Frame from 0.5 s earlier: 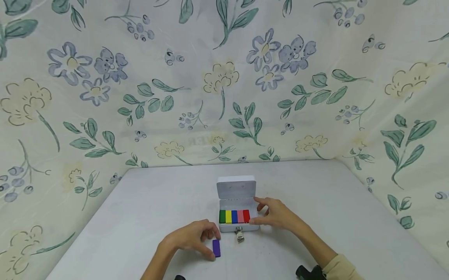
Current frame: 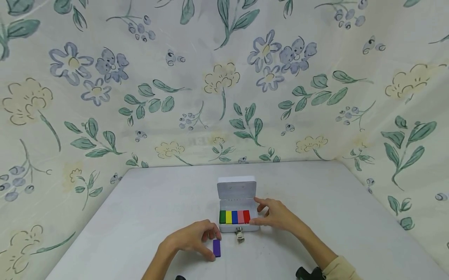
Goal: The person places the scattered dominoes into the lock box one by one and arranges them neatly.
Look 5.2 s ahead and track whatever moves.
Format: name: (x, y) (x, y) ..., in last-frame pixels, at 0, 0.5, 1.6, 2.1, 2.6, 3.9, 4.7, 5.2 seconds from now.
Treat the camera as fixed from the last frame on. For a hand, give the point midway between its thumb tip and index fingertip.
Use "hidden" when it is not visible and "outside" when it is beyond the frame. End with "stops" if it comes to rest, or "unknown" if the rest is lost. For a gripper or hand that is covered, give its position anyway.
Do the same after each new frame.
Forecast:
purple domino: (217, 248) (217, 246) (225, 231) (234, 214) (242, 210) (253, 213) stops
left hand: (213, 248) (213, 246) (221, 232) (230, 215) (237, 213) (247, 215) stops

